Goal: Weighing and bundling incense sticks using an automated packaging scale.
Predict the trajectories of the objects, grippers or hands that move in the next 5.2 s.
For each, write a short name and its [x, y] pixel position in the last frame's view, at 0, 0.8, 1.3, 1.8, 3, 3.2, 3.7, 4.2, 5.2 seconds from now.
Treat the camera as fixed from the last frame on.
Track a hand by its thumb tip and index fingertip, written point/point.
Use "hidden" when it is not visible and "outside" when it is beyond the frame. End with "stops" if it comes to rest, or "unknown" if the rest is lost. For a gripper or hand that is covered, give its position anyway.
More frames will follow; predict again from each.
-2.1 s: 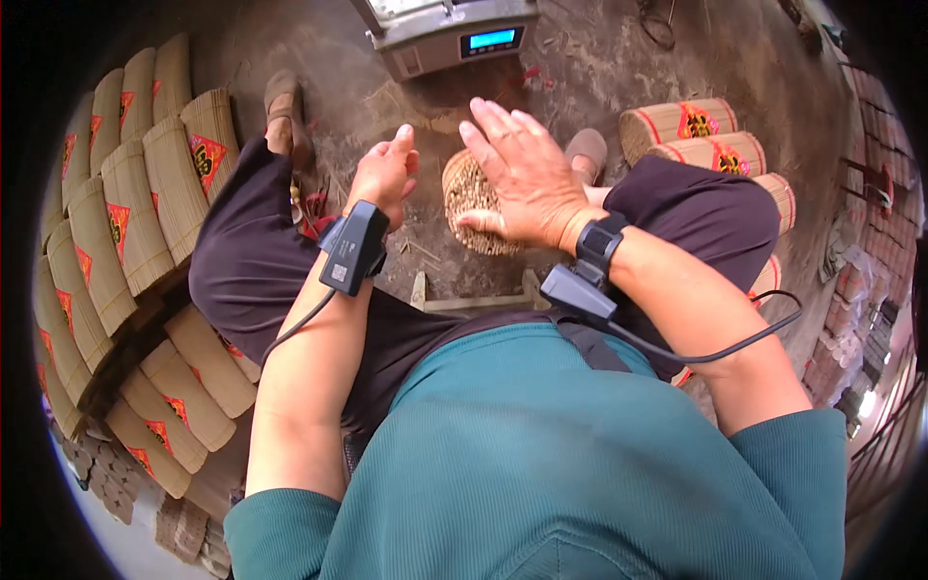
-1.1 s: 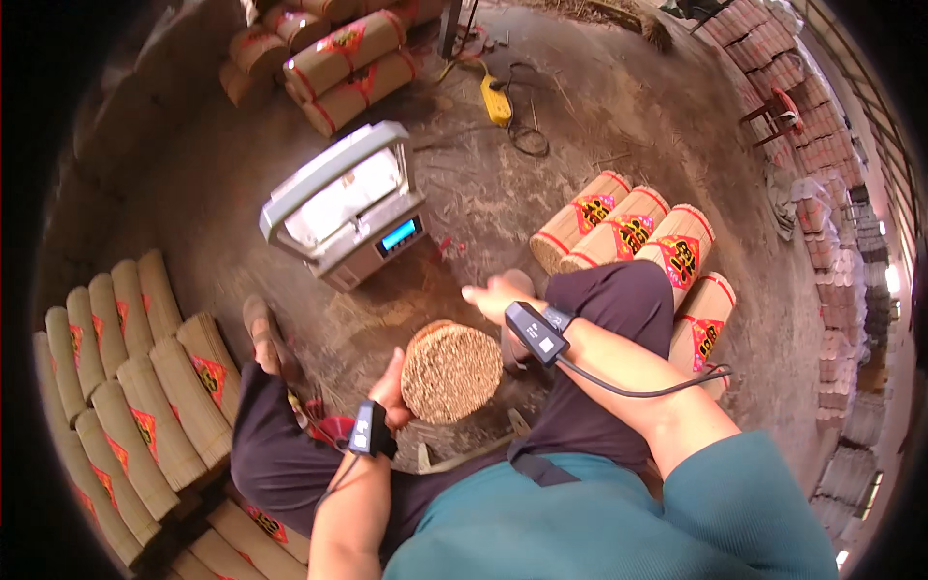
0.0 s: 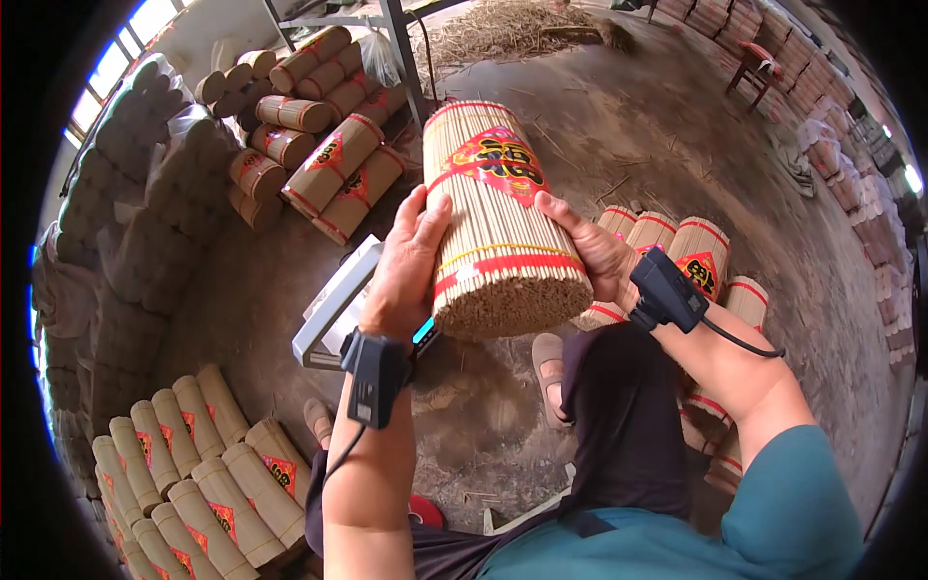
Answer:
incense stick bundle with red bands: [497, 217] [554, 240] [522, 232] [552, 223] [543, 237] stops
red tape roll: [423, 513] [423, 513] [423, 513] [423, 513] [423, 513] [423, 513] [423, 513] [414, 517] [399, 567]
left hand: [444, 198]/[439, 191] [513, 241]/[521, 245] [478, 250]/[486, 251] [499, 241]/[503, 244] outside/[222, 565] outside [458, 542]/[439, 534] [454, 522]/[439, 509] [399, 511]/[394, 499]
right hand: [545, 191]/[502, 219] [571, 238]/[563, 251] [529, 234]/[531, 239] [563, 229]/[565, 239] [528, 227]/[482, 217] [360, 324]/[333, 297] [257, 517]/[256, 455] [354, 474]/[351, 447] [359, 434]/[367, 426]

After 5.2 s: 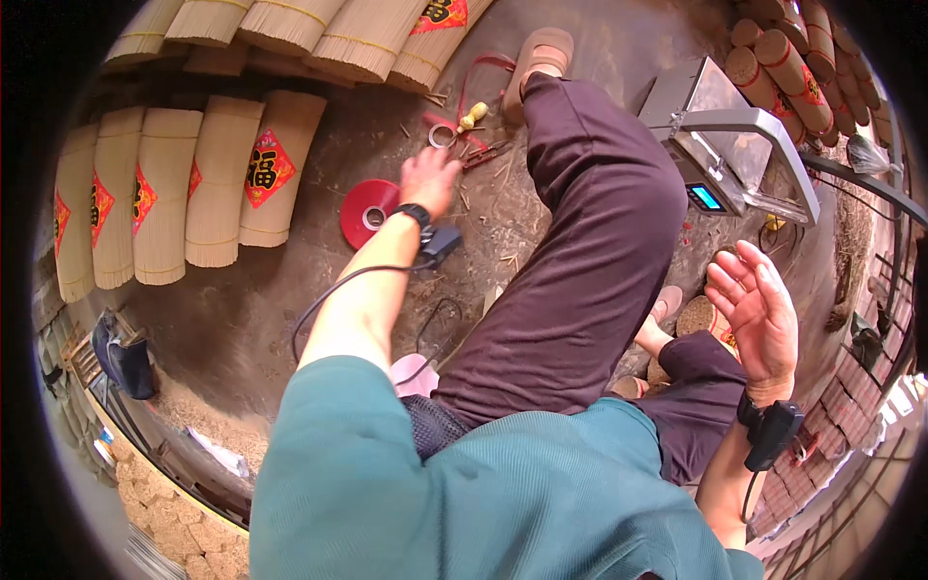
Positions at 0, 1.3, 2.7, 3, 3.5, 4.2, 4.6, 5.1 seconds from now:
grey banding machine with arch and display: [718, 145] [718, 145] [654, 92] stops
small wooden stool: [540, 349] [540, 349] [540, 349] hidden hidden hidden [528, 353] [448, 327]
left hand: [445, 183]/[458, 169] [766, 51]/[746, 46] outside [442, 43]/[437, 53] [413, 342]/[429, 343] [465, 341]/[471, 327] [464, 347]/[464, 338] [419, 315]/[417, 309]
right hand: [769, 269]/[743, 245] [811, 221]/[789, 210] [740, 132]/[717, 131] [753, 181]/[738, 177] [658, 290]/[650, 281] [576, 379]/[559, 368] [527, 393]/[516, 394] [410, 364]/[415, 366]

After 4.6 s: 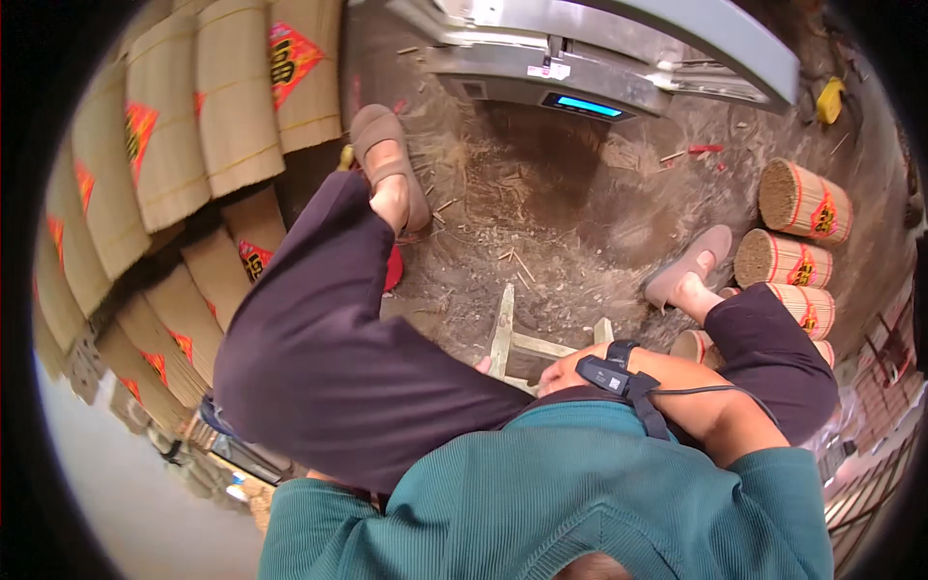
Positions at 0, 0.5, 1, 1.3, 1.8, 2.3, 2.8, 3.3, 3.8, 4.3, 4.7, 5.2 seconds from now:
incense stick bundle with yellow bands: [137, 381] [137, 381] [137, 381] [137, 381] [137, 381] [137, 381] [137, 381] [137, 381] [137, 351] [143, 344] [141, 349] [144, 386]
small wooden stool: [548, 348] [465, 340] hidden hidden hidden [442, 344] hidden hidden hidden hidden hidden hidden
left hand: [481, 359]/[484, 346] [430, 341]/[431, 331] [483, 203]/[484, 191] [556, 183]/[556, 170] [500, 177]/[497, 170] [393, 273]/[391, 272] [372, 283]/[372, 284] [169, 362]/[175, 354] [136, 368]/[136, 375] [125, 365]/[137, 361] [128, 373]/[137, 368] [140, 420]/[138, 411]
right hand: [545, 397]/[546, 389] [434, 388]/[443, 385] [467, 311]/[477, 284] [505, 322]/[511, 298] [494, 329]/[488, 315] [453, 392]/[442, 383] [463, 361]/[476, 323] [374, 439]/[357, 381] [173, 505]/[160, 444] [131, 378]/[139, 369] [150, 358]/[159, 350] [149, 389]/[165, 357]

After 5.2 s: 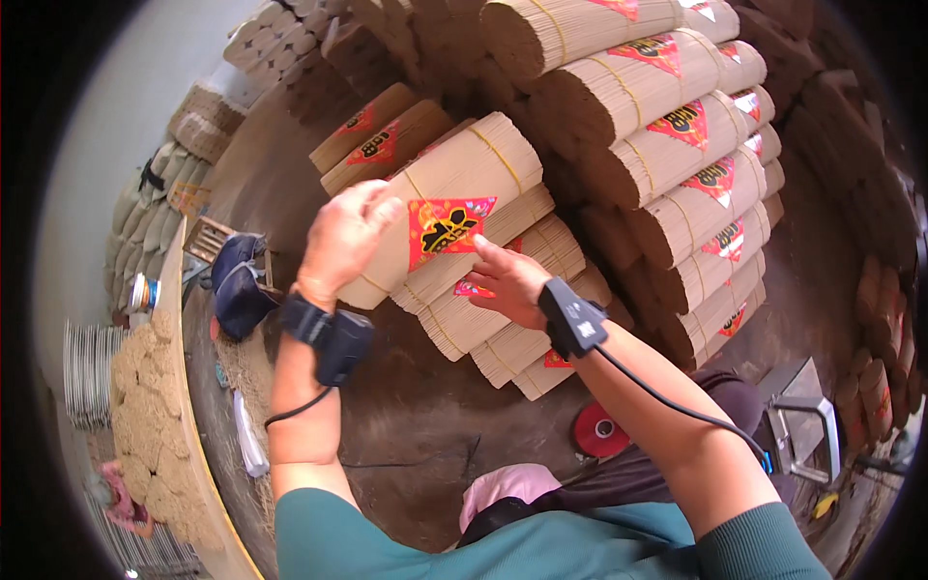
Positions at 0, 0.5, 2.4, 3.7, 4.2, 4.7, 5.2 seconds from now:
incense stick bundle with yellow bands: [435, 215] [504, 305] [742, 509] [742, 553] [751, 545] [717, 507] [768, 566]
left hand: [391, 204]/[376, 190] [445, 302]/[452, 269] [696, 462]/[701, 470] [724, 534]/[748, 535] [730, 538]/[756, 531] [731, 456]/[715, 475] [776, 527]/[769, 521]
right hand: [471, 242]/[467, 253] [557, 266]/[510, 282] [739, 528]/[755, 512] [724, 551]/[744, 540] [725, 533]/[716, 529] [731, 510]/[720, 494] outside/[754, 559]

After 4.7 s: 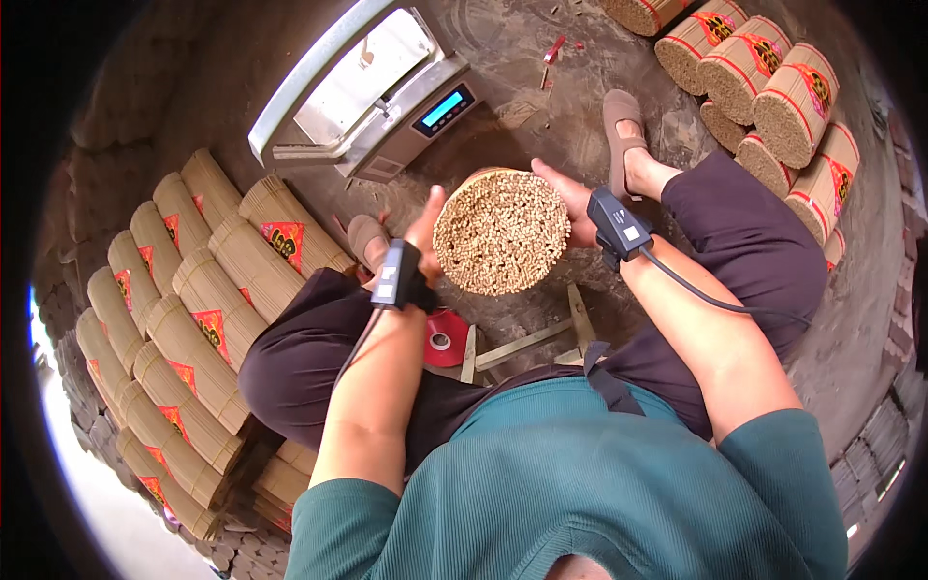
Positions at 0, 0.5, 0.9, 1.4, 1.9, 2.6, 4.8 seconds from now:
incense stick bundle with yellow bands: [500, 231] [571, 212] [490, 281] [387, 374] [421, 302] [452, 226] [443, 165]
left hand: [441, 186]/[479, 193] [481, 191]/[503, 155] [316, 251]/[466, 148] unknown
right hand: [530, 163]/[498, 196] [654, 199]/[603, 167] [673, 465]/[663, 125] [419, 424]/[275, 308] [418, 423]/[287, 340] [539, 141]/[495, 104] [440, 119]/[430, 146]

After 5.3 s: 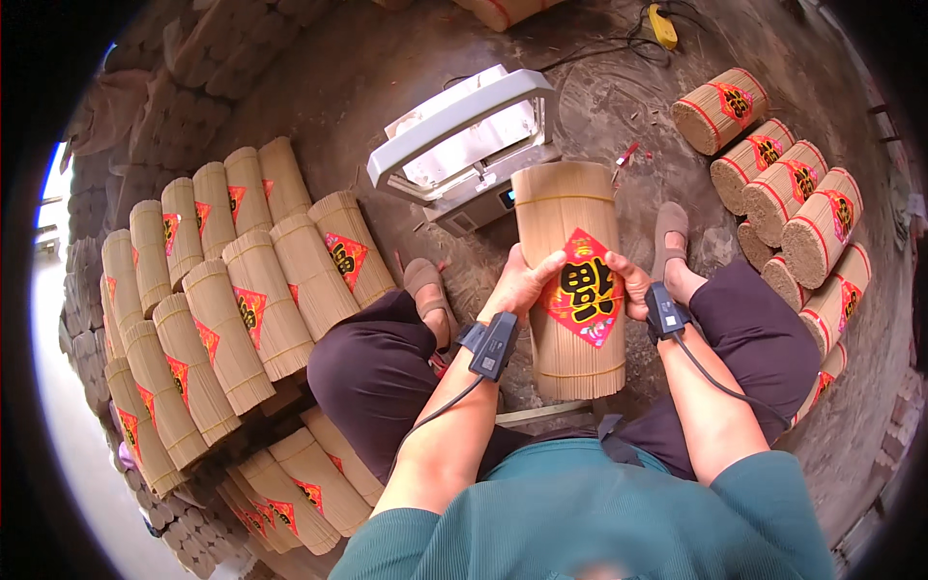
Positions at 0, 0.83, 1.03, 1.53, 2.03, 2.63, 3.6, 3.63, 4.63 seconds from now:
incense stick bundle with yellow bands: [571, 278] [619, 177] [612, 178] stops
grey banding machine with arch and display: [464, 152] [475, 153] [474, 152] [474, 155] [482, 148] [478, 149] [475, 155] [473, 156] [466, 129]
left hand: [565, 254]/[555, 239] [404, 101]/[400, 108] [407, 100]/[404, 112] [411, 100]/[404, 119] [420, 95]/[413, 114] [419, 90]/[417, 117] [426, 99]/[420, 113] [433, 105]/[423, 115] [386, 7]/[365, 30]
right hand: [608, 251]/[576, 259] [653, 166]/[630, 172] [641, 165]/[623, 174] [584, 115]/[574, 129] unknown

